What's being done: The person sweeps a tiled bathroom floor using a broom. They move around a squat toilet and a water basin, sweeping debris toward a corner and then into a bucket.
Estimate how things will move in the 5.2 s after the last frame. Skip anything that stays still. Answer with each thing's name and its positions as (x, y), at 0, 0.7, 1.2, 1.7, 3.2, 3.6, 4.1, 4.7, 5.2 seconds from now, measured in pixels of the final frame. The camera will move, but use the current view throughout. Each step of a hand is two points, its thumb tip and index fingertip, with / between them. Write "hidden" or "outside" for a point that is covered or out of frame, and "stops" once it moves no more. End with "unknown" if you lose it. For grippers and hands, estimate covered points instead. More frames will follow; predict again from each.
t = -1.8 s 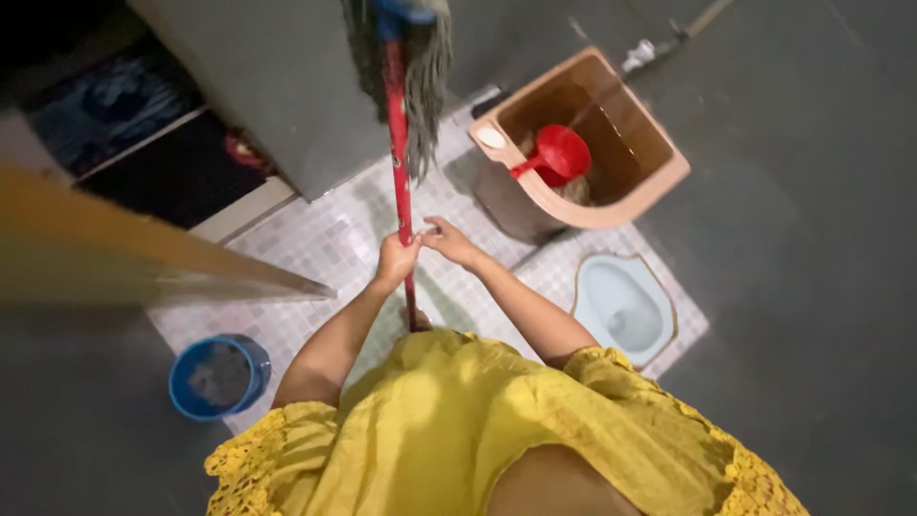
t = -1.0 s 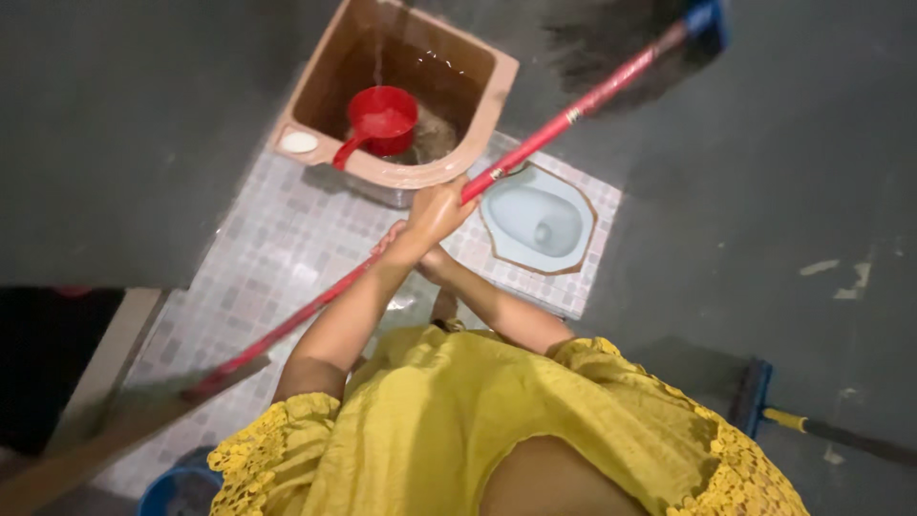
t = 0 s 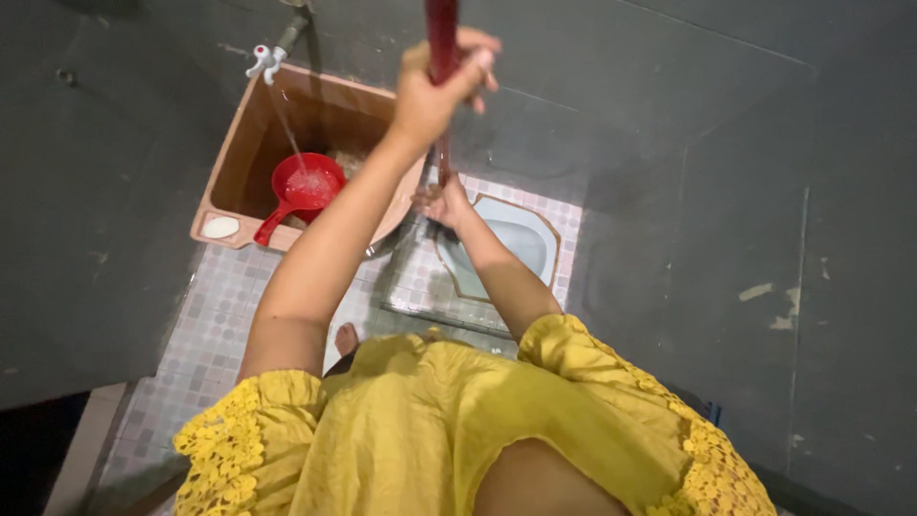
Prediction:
red-handled string mop: (443, 146) (516, 159) (426, 217) (416, 218) (472, 221) (485, 266) (443, 237) (513, 258) (481, 254)
left hand: (485, 61)/(490, 50) (548, 205)/(520, 181) (489, 189)/(475, 178) (486, 189)/(437, 178) (520, 238)/(476, 231) (523, 254)/(499, 248) (412, 161)/(393, 185) (481, 337)/(465, 316) (477, 179)/(456, 192)
right hand: (450, 168)/(423, 182) (450, 161)/(456, 141) (408, 224)/(419, 229) (410, 211)/(417, 204) (428, 228)/(434, 231) (478, 253)/(479, 258) (454, 250)/(451, 255) (534, 225)/(525, 240) (486, 262)/(487, 270)

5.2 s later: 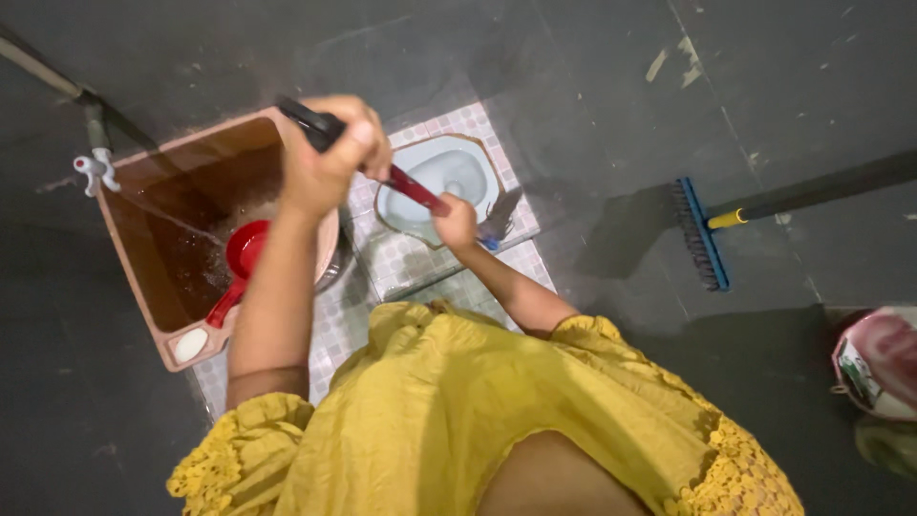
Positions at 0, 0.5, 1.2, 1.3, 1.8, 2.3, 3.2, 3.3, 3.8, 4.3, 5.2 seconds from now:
red-handled string mop: (423, 195) (418, 208) (407, 217) (384, 206) (431, 199) (378, 181) (348, 211) (347, 213) (295, 268) (307, 270) (326, 243)
left hand: (369, 126)/(361, 152) (453, 204)/(406, 217) (383, 161)/(362, 184) (425, 167)/(395, 189) (412, 184)/(386, 199) (375, 219)/(357, 246) (389, 301)/(346, 309) (378, 302)/(344, 303) (279, 292)/(264, 311) (313, 281)/(293, 291) (285, 196)/(280, 217)
right hand: (433, 202)/(438, 207) (361, 225)/(360, 226) (414, 221)/(409, 219) (383, 229)/(387, 235) (438, 200)/(436, 201) (376, 160)/(382, 165) (338, 180)/(353, 199) (340, 201)/(355, 209) (327, 260)/(332, 250) (323, 269)/(320, 254) (333, 253)/(343, 245)

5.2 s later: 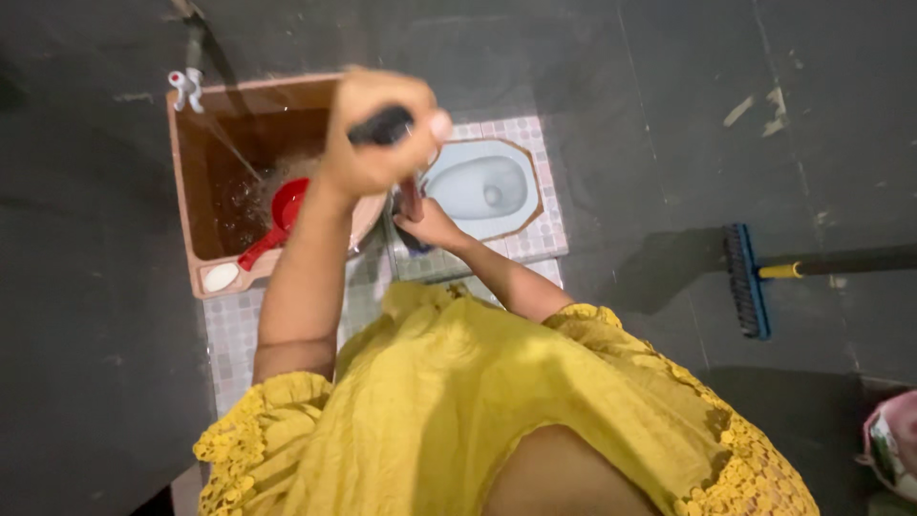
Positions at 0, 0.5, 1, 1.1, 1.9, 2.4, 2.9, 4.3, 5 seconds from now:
red-handled string mop: (410, 196) (480, 205) (489, 188) (474, 185) (473, 241) (521, 169) (426, 165) (385, 223) (375, 223)
left hand: (442, 122)/(424, 143) (535, 197)/(504, 200) (480, 144)/(459, 167) (477, 129)/(449, 156) (536, 214)/(510, 217) (518, 156)/(505, 168) (401, 79)/(393, 110) (412, 200)/(388, 210) (382, 191)/(367, 199)
right hand: (393, 215)/(403, 211) (440, 197)/(445, 201) (492, 199)/(494, 197) (472, 191)/(473, 194) (418, 198)/(429, 207) (527, 164)/(530, 174) (428, 180)/(433, 184) (384, 241)/(389, 238) (371, 221)/(377, 220)

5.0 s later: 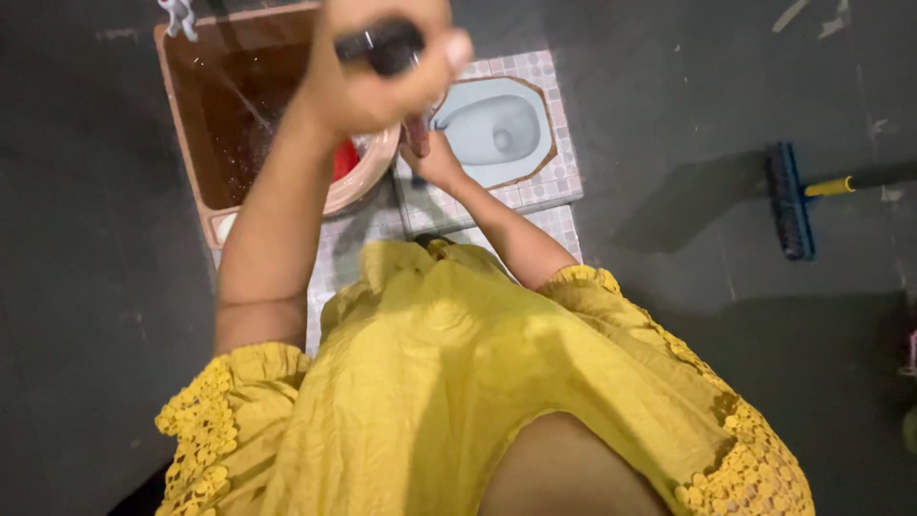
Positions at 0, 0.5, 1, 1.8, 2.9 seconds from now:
red-handled string mop: (417, 132) (490, 160) (479, 158) (503, 181) (505, 165)
left hand: (461, 48)/(438, 63) (538, 178)/(516, 172) unknown
right hand: (399, 145)/(405, 144) (434, 113)/(439, 121) (451, 181)/(462, 180) (460, 155)/(456, 145) (467, 140)/(468, 136)

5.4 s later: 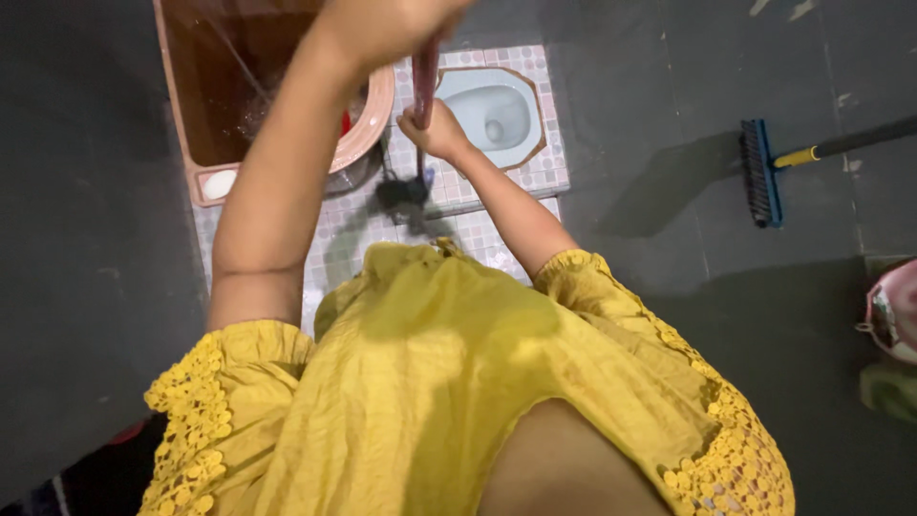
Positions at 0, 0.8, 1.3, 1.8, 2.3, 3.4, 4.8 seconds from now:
red-handled string mop: (423, 93) (395, 107) (448, 95) (488, 130) (465, 205) (421, 286) (493, 238)
left hand: outside/(445, 19) outside/(375, 28) (555, 173)/(530, 157) (560, 156)/(543, 147) (519, 278)/(484, 260) (451, 318)/(439, 314) (491, 274)/(468, 284)
right hand: (399, 121)/(416, 130) (391, 144)/(406, 155) (421, 92)/(428, 105) (425, 130)/(430, 130) (427, 183)/(421, 159) (408, 251)/(414, 251) (495, 215)/(491, 211)

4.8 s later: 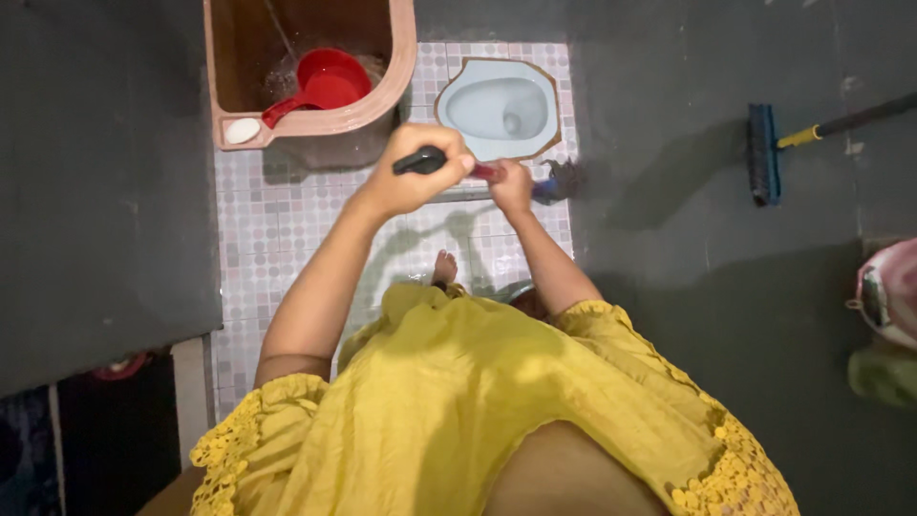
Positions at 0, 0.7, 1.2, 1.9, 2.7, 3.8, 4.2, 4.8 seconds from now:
red-handled string mop: (484, 172) (467, 113) (523, 46) (461, 35) (491, 69) (413, 62) (435, 64) (445, 32)
left hand: (468, 163)/(446, 174) (529, 88)/(500, 90) (563, 69)/(541, 66) outside outside/(450, 12) outside/(415, 7) (457, 45)/(441, 47) (490, 92)/(465, 84)
right hand: (494, 171)/(491, 168) (450, 104)/(451, 106) (501, 48)/(508, 63) (453, 67)/(456, 74) (506, 94)/(506, 96) (419, 68)/(422, 78) (419, 72)/(421, 69) (428, 43)/(438, 31)

